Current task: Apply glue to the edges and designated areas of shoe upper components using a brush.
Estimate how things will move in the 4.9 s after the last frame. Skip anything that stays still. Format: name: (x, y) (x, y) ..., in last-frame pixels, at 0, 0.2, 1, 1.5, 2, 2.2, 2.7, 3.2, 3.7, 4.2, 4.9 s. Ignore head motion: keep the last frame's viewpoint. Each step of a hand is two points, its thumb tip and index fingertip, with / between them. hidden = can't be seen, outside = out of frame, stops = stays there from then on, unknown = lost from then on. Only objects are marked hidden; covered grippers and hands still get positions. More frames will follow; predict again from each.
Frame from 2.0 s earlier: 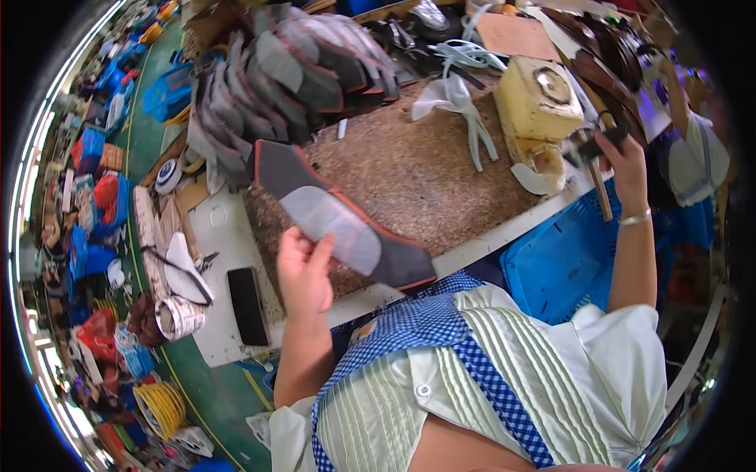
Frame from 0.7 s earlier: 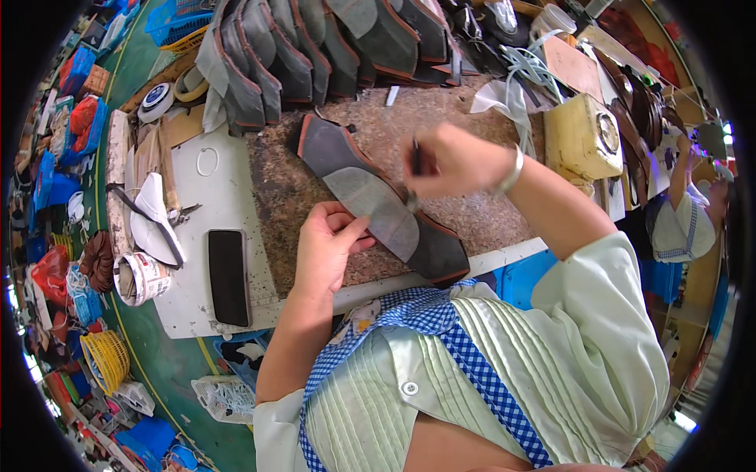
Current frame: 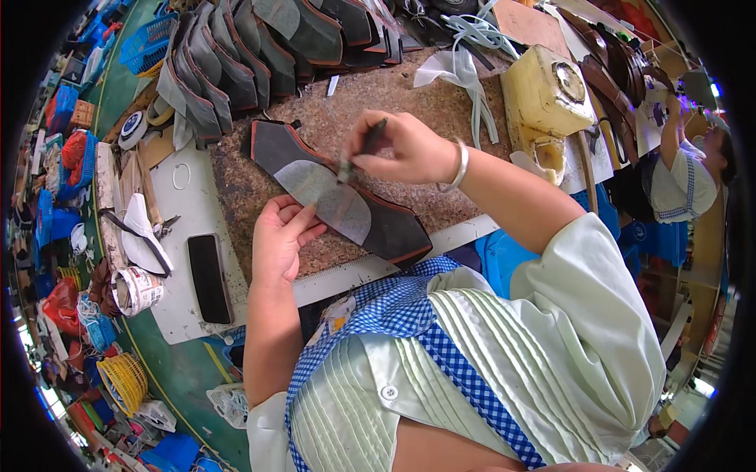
dark shoe upper with grey patch: (328, 198) (324, 201) (317, 198) (257, 228) (226, 27) (255, 30) (254, 20) (254, 20) (254, 20) (254, 20) (252, 35)
black glue brush: (361, 147) (410, 200) (573, 133) (535, 167) (532, 146) (596, 94) outside (125, 127) hidden hidden hidden
yellowish plastic glue container: (547, 106) (547, 106) (547, 106) (536, 101) (551, 108) (575, 101) (447, 72) (120, 211) (97, 183) (84, 171) (77, 155)
white cloth scrap with strips: (458, 77) (458, 77) (458, 77) (458, 77) (458, 77) (458, 77) (458, 77) (458, 77) (458, 77) (459, 78) (539, 72)
left hand: (309, 206)/(302, 199) (307, 208)/(298, 201) (291, 202)/(291, 195) (249, 249)/(235, 219) (201, 29)/(199, 20) (227, 24)/(229, 22) (434, 212)/(351, 75) (176, 224)/(157, 218) (104, 199)/(100, 215) (118, 188)/(96, 194) (154, 106)/(172, 109)
right hand: (364, 163)/(363, 150) (408, 204)/(403, 192) (569, 128)/(581, 126) (552, 129)/(556, 54) (569, 127)/(575, 74) (613, 114)/(599, 80) (531, 72)/(480, 59) (243, 164)/(245, 163) (430, 137)/(429, 131) (470, 95)/(465, 80) (397, 27)/(407, 33)

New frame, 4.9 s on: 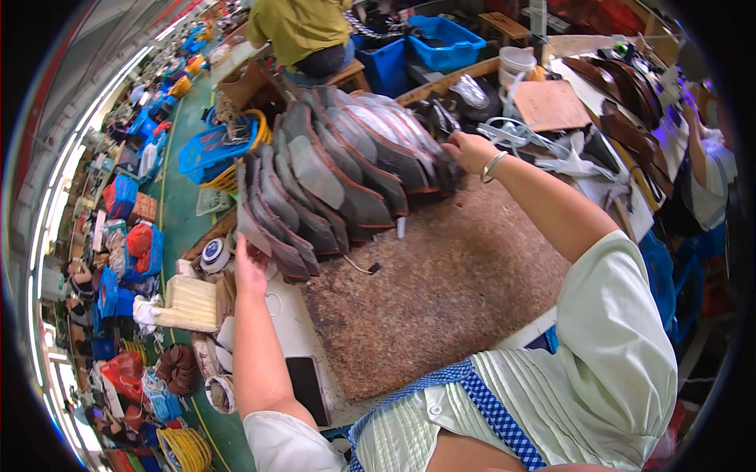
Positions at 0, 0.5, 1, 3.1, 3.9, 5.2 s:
dark shoe upper with grey patch: (319, 171) (320, 169) (326, 171) (368, 275) stops
stack of dark shoe uppers: (337, 175) (336, 175) (341, 172) (384, 294) stops
left hand: (239, 234)/(255, 235) (230, 220)/(258, 218) (234, 222)/(264, 217) (269, 452)/(275, 444) (258, 414)/(267, 410) outside
right hand: (443, 147)/(452, 148) (475, 118)/(445, 137) (401, 173)/(403, 162) (516, 57)/(525, 55) (541, 47)/(553, 46) (439, 408)/(386, 372)

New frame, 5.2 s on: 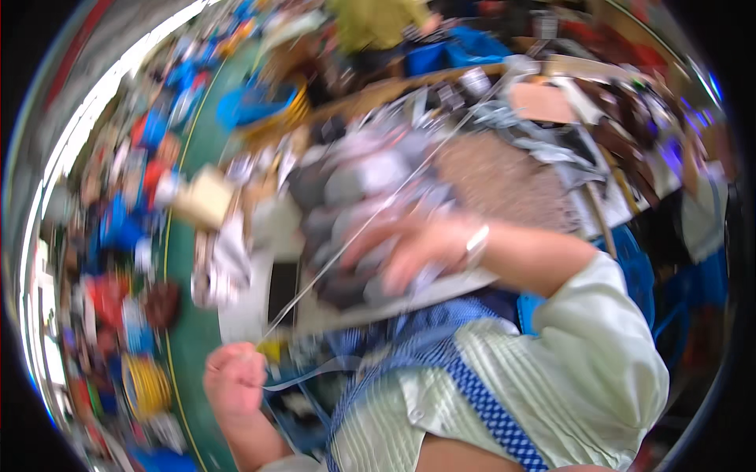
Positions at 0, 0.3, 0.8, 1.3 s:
long white string: (378, 215) (335, 342) (359, 339) (383, 336)
left hand: (235, 355)/(236, 368) (220, 436)/(233, 440) (399, 346)/(394, 339) (222, 429)/(230, 436)
right hand: (400, 283)/(361, 257) (528, 92)/(517, 90) (337, 390)/(328, 387) (511, 154)/(504, 160)

